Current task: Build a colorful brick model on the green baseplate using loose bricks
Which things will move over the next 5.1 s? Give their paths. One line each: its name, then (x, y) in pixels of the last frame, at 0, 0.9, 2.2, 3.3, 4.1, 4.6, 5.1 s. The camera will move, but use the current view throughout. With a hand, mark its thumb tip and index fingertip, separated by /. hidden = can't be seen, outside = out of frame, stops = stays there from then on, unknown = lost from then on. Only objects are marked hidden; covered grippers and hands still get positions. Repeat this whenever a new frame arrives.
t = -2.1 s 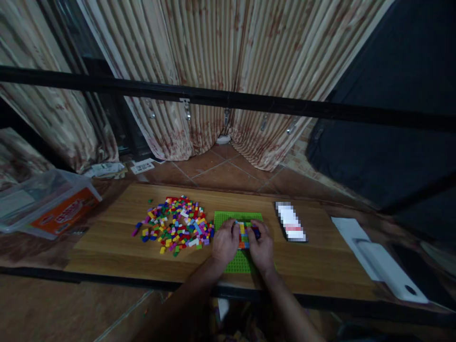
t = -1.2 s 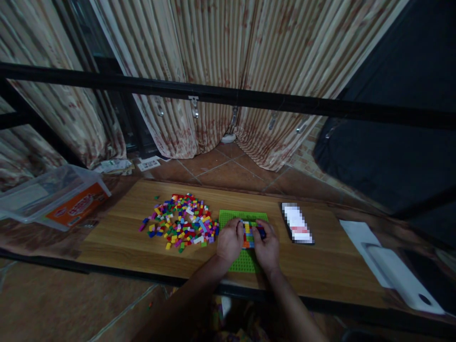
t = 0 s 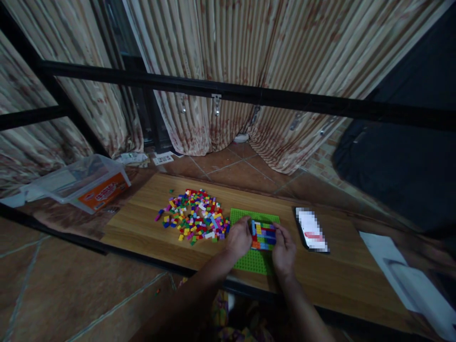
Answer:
left hand: (246, 225)/(252, 217) (251, 250)/(255, 230) (257, 249)/(254, 231) (257, 248)/(255, 231) (254, 247)/(256, 234) (166, 206)/(160, 199) (182, 207)/(179, 199)
right hand: (279, 230)/(273, 225) (281, 232)/(275, 226) (279, 232)/(273, 226) (274, 233)/(268, 227) (273, 234)/(269, 228) (238, 232)/(240, 219) (202, 215)/(214, 205)

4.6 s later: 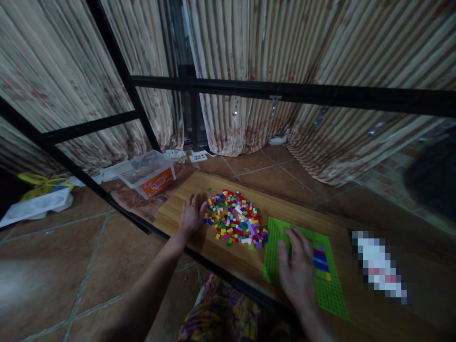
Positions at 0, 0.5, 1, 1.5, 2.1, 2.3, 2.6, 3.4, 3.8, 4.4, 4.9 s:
small orange brick: hidden hidden hidden hidden hidden hidden hidden (239, 223) (255, 248) (262, 280) hidden
small blue brick: hidden hidden hidden hidden hidden hidden hidden hidden hidden (256, 280) (254, 302)
left hand: (205, 203)/(200, 195) (221, 206)/(217, 198) (208, 196)/(211, 192) (228, 189)/(233, 191) (229, 189)/(236, 197) (220, 185)/(231, 188) (209, 183)/(220, 186) (237, 227)/(240, 219) (258, 253)/(258, 239) (258, 285)/(263, 264) (257, 312)/(261, 293)
right hand: (282, 245)/(283, 230) (240, 217)/(251, 209) (257, 205)/(257, 199) (239, 191)/(234, 191) (242, 190)/(236, 192) (239, 195)/(235, 195) (224, 204)/(225, 203) (241, 225)/(236, 225) (261, 254)/(255, 251) (265, 287)/(260, 276) (258, 303)/(256, 295)

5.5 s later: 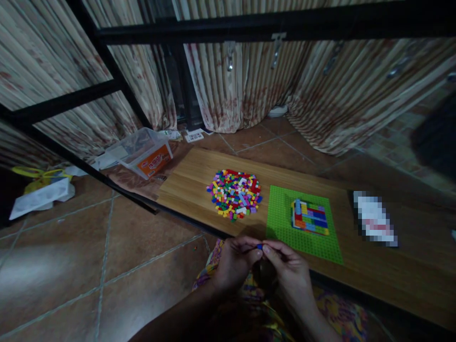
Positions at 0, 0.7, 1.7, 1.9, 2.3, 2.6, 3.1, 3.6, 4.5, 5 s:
small blue brick: (260, 247) (245, 226) hidden hidden hidden hidden hidden (249, 214) hidden hidden
small purple brick: hidden hidden (252, 208) (259, 204) (309, 202) (301, 200) (301, 199) (300, 200) hidden hidden
left hand: (269, 253)/(266, 249) (250, 231)/(250, 226) (245, 220)/(249, 210) (245, 220)/(249, 210) (246, 218)/(249, 211) (246, 218)/(249, 210) (246, 218)/(250, 210) (246, 219)/(250, 211) (246, 220)/(250, 212) (228, 208)/(229, 199)
right hand: (263, 247)/(263, 244) (262, 223)/(259, 223) (255, 209)/(249, 208) (263, 207)/(259, 205) (314, 202)/(308, 201) (304, 203)/(298, 201) (304, 203)/(298, 202) (303, 204)/(298, 203) (259, 224)/(252, 226) (259, 190)/(256, 185)

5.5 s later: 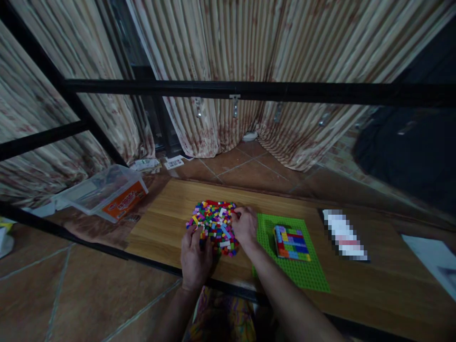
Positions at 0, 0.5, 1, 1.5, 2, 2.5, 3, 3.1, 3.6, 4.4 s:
long red brick: (234, 214) (284, 223) (289, 226) (290, 228) (291, 229) (291, 229) (291, 228) (292, 229) (296, 228) (296, 229)
left hand: (209, 239)/(204, 227) (208, 238)/(205, 230) (209, 238)/(206, 230) (210, 238)/(207, 231) (211, 239)/(208, 232) (210, 238)/(207, 232) (228, 236)/(227, 226) (259, 232)/(259, 221) (288, 224)/(294, 228) (289, 226)/(294, 229)
right hand: (235, 212)/(233, 213) (286, 228)/(281, 223) (296, 228)/(288, 228) (295, 229)/(286, 228) (299, 229)/(290, 227) (299, 230)/(289, 226) (299, 230)/(289, 226) (300, 230)/(289, 226) (310, 224)/(298, 217) (304, 226)/(295, 230)

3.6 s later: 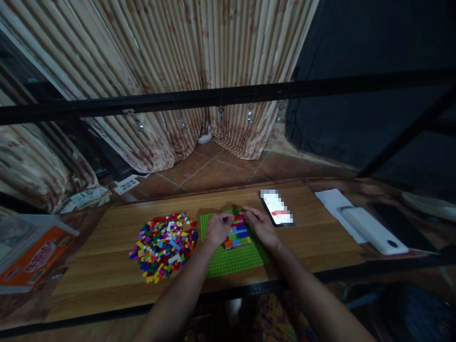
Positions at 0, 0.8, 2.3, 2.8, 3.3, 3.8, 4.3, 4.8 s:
left hand: (231, 218)/(237, 219) (232, 219)/(238, 220) (229, 221)/(233, 215) (232, 220)/(235, 217) (230, 220)/(229, 214) (242, 239)/(227, 214) (234, 237)/(220, 213) (195, 249)/(196, 238)
right hand: (246, 212)/(240, 208) (243, 215)/(239, 221) (241, 217)/(241, 221) (239, 219)/(239, 221) (244, 217)/(243, 219) stops

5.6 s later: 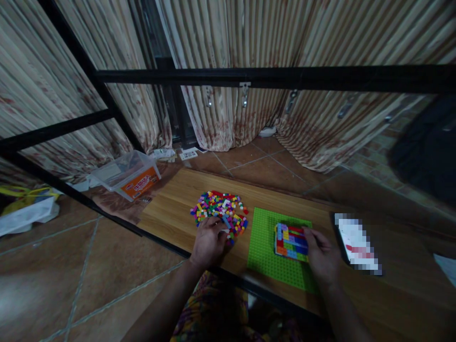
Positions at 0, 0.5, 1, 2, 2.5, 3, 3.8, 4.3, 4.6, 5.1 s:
left hand: (223, 232)/(227, 231) (227, 222)/(226, 214) (231, 226)/(227, 221) (227, 208)/(227, 205) (217, 194)/(220, 195) (220, 192)/(220, 191) (250, 247)/(250, 249) (226, 225)/(227, 219) (222, 221)/(223, 221) (276, 227)/(269, 227)

